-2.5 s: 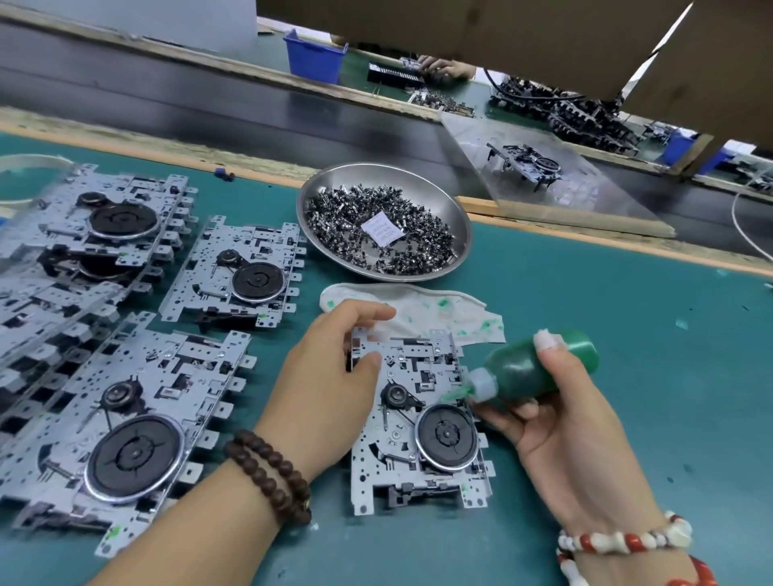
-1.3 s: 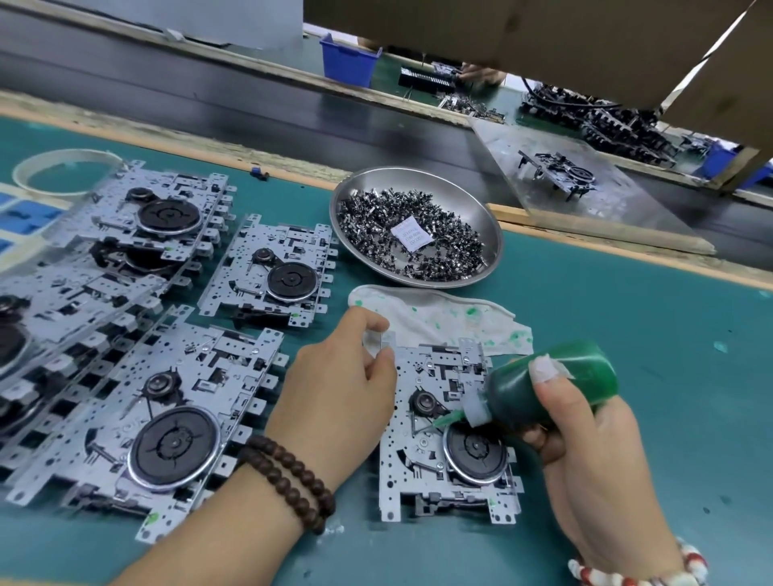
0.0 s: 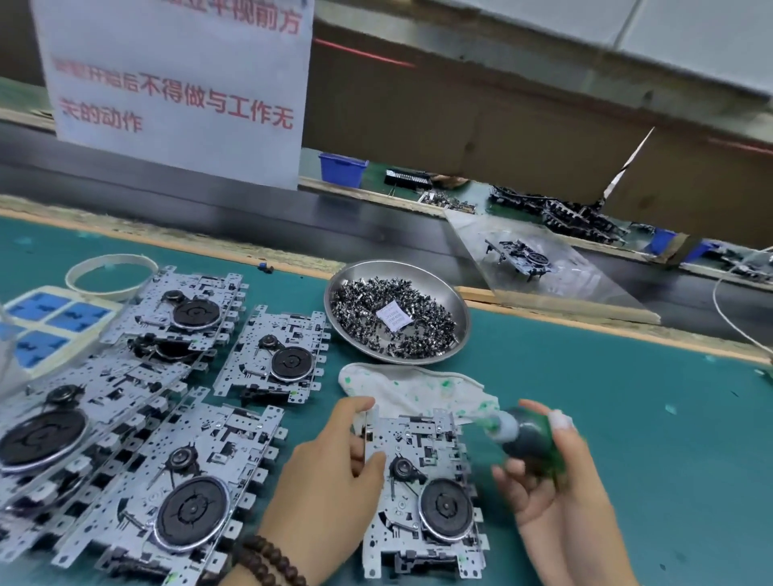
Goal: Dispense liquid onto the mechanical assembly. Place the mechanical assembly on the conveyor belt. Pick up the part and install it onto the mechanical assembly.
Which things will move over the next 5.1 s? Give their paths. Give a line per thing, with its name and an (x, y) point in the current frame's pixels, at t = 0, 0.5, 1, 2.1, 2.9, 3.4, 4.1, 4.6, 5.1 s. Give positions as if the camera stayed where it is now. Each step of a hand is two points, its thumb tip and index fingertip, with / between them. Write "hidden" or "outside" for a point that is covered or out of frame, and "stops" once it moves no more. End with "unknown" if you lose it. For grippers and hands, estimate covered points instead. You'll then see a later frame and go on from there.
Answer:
green squeeze bottle: (529, 436) (555, 418) (514, 467) hidden (521, 459) (514, 450) (487, 436) (447, 406) (447, 399)
metal cassette mechanism with black flywheel: (423, 493) (428, 453) (466, 290) (521, 266) (505, 261) stops
metal cassette mechanism with black flywheel: (275, 355) (275, 355) (275, 355) (275, 355) (275, 355) (289, 361) (296, 337) (294, 326) (296, 302)
left hand: (388, 435)/(382, 389) (390, 402)/(405, 345) (423, 265)/(428, 218) (499, 256)/(485, 244) (335, 319)/(346, 295) (324, 410)/(333, 324) (315, 352)/(329, 318) (297, 316)/(343, 279) (230, 335)/(309, 311)
right hand: (547, 418)/(519, 408) (526, 447)/(516, 408) (477, 472)/(497, 413) (537, 269)/(540, 282) (608, 379)/(595, 403) (479, 482)/(508, 424) (456, 441)/(471, 414) (414, 410)/(431, 392) (423, 398)/(434, 389)

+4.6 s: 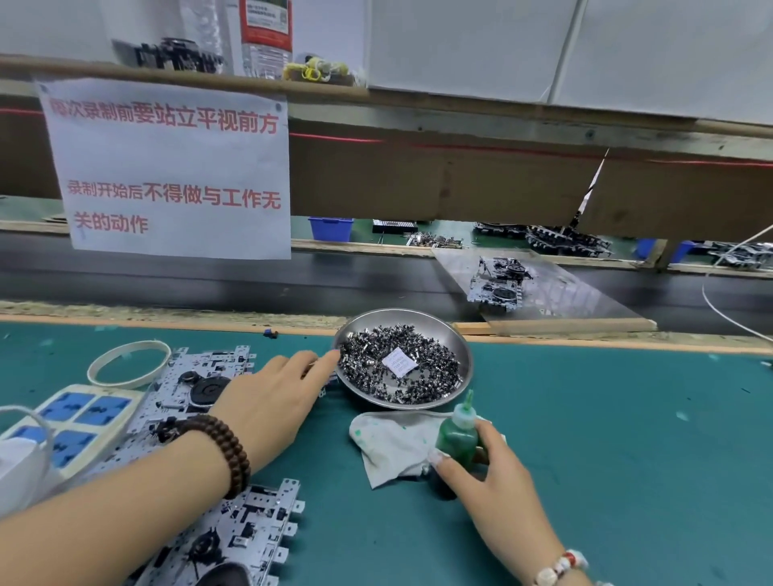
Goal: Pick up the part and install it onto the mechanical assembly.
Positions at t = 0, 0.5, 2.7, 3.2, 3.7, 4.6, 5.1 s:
green squeeze bottle: (455, 447) (455, 441) (503, 421) stops
metal cassette mechanism with black flywheel: (302, 389) (302, 365) (452, 502) (442, 511) (428, 521) (429, 504) (424, 503)
small metal part: hidden hidden hidden (400, 371) (443, 456) (443, 454) (416, 455)
left hand: (304, 379)/(342, 338) (243, 407)/(314, 373) (435, 438)/(435, 423) (420, 446)/(430, 432) (414, 442)/(422, 433) (401, 443)/(421, 440) (405, 447)/(418, 433)

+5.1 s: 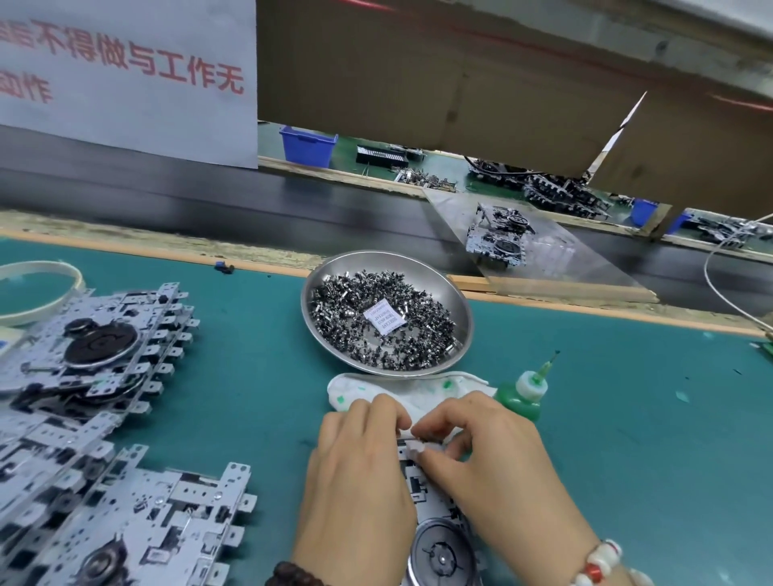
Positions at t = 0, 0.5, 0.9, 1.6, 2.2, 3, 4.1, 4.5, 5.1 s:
metal cassette mechanism with black flywheel: (423, 514) (420, 509) (423, 510) (423, 518) (426, 522) stops
small metal part: (407, 437) (409, 434) (406, 430) (420, 433) (426, 424) (450, 447) (443, 448) (441, 459) (439, 455)
left hand: (393, 426)/(413, 413) (395, 427)/(415, 414) (397, 420)/(416, 400) (412, 407)/(415, 434) (422, 409)/(429, 423) (435, 416)/(440, 424) (444, 428)/(442, 453) (433, 423)/(440, 447) (430, 421)/(440, 436)
right hand: (405, 442)/(413, 449) (409, 427)/(412, 430) (411, 430)/(408, 422) (421, 440)/(419, 432) (421, 428)/(423, 427) (444, 458)/(451, 451) (439, 450)/(436, 450) (438, 463)/(440, 469) (437, 459)/(436, 461)

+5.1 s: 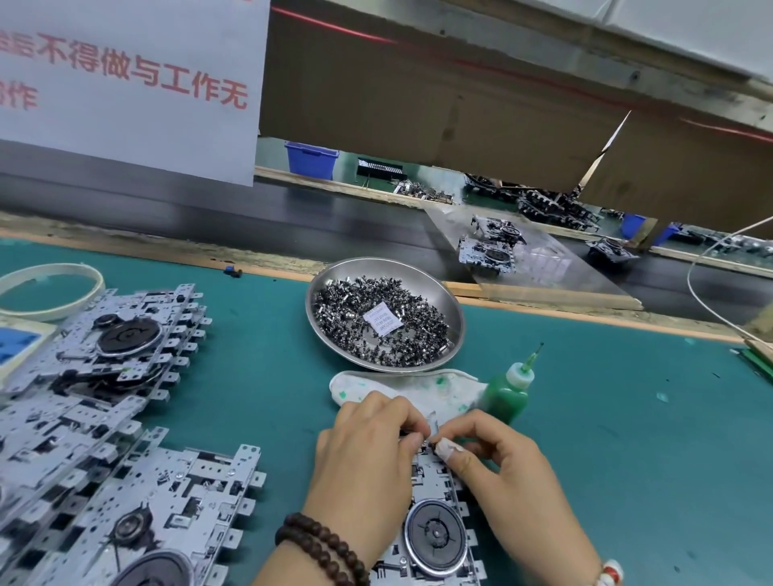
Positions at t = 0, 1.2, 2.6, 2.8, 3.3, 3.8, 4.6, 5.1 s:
left hand: (423, 410)/(432, 423) (435, 414)/(431, 435) (428, 418)/(426, 435) (429, 418)/(428, 437) (425, 417)/(423, 439) (426, 418)/(427, 440) (427, 416)/(427, 435) (436, 422)/(435, 442)

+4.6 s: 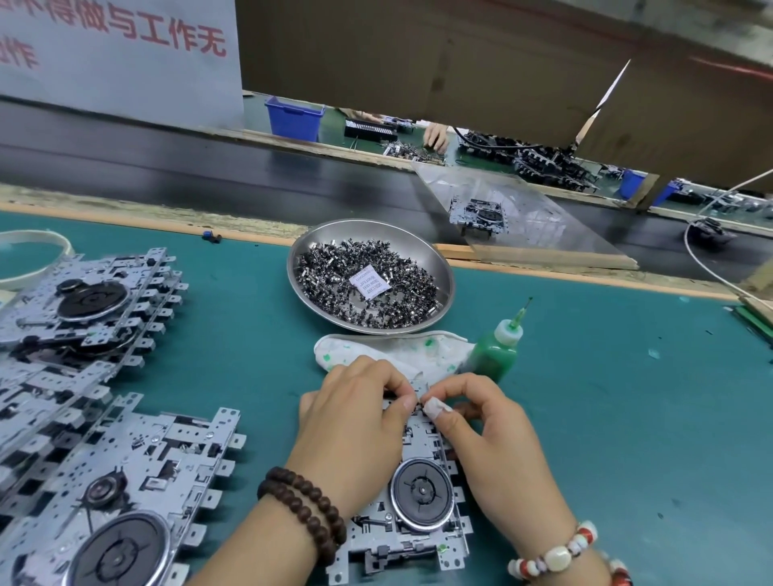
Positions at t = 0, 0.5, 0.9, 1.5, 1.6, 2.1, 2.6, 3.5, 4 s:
right hand: (421, 404)/(419, 406) (426, 401)/(425, 406) (422, 402)/(423, 411) (417, 403)/(420, 414) (418, 404)/(421, 415) (419, 402)/(418, 407) (432, 391)/(422, 405) (417, 406)/(425, 416) (414, 402)/(424, 414)

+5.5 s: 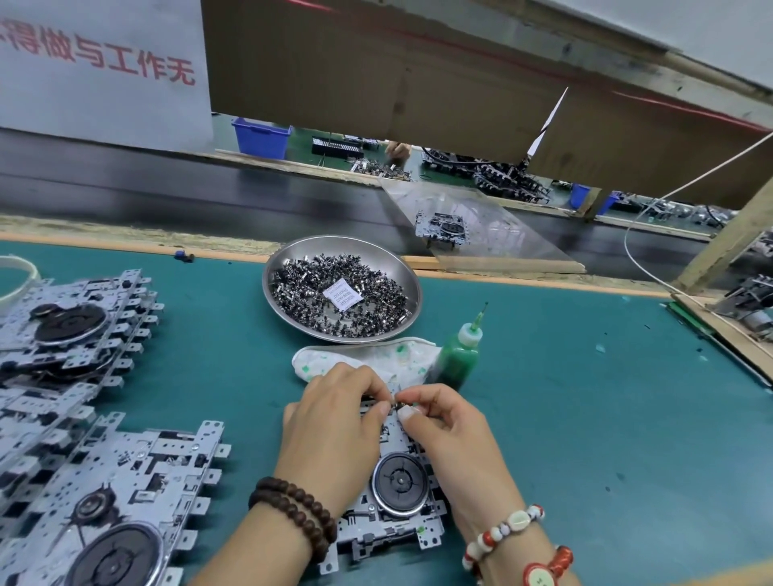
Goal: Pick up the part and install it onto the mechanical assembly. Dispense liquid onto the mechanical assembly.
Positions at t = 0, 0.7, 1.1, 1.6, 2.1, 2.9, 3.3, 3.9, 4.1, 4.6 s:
green squeeze bottle: (454, 362) (454, 362) (454, 362) (454, 362) (461, 355) (492, 347) (499, 361) (489, 370) (493, 369) (503, 369)
left hand: (389, 388)/(391, 404) (388, 382)/(387, 396) (394, 399)/(408, 399) (383, 405)/(406, 399) (397, 404)/(421, 412) (394, 394)/(396, 407) (390, 392)/(394, 403) (388, 390)/(391, 401) (387, 388)/(394, 395) (349, 433)/(323, 372)
right hand: (395, 410)/(389, 398) (398, 413)/(400, 393) (394, 403)/(404, 389) (414, 406)/(411, 390) (428, 364)/(438, 349) (516, 347)/(519, 347) (502, 346)/(499, 357) (480, 360)/(482, 375) (486, 356)/(487, 372) (499, 343)/(498, 352)

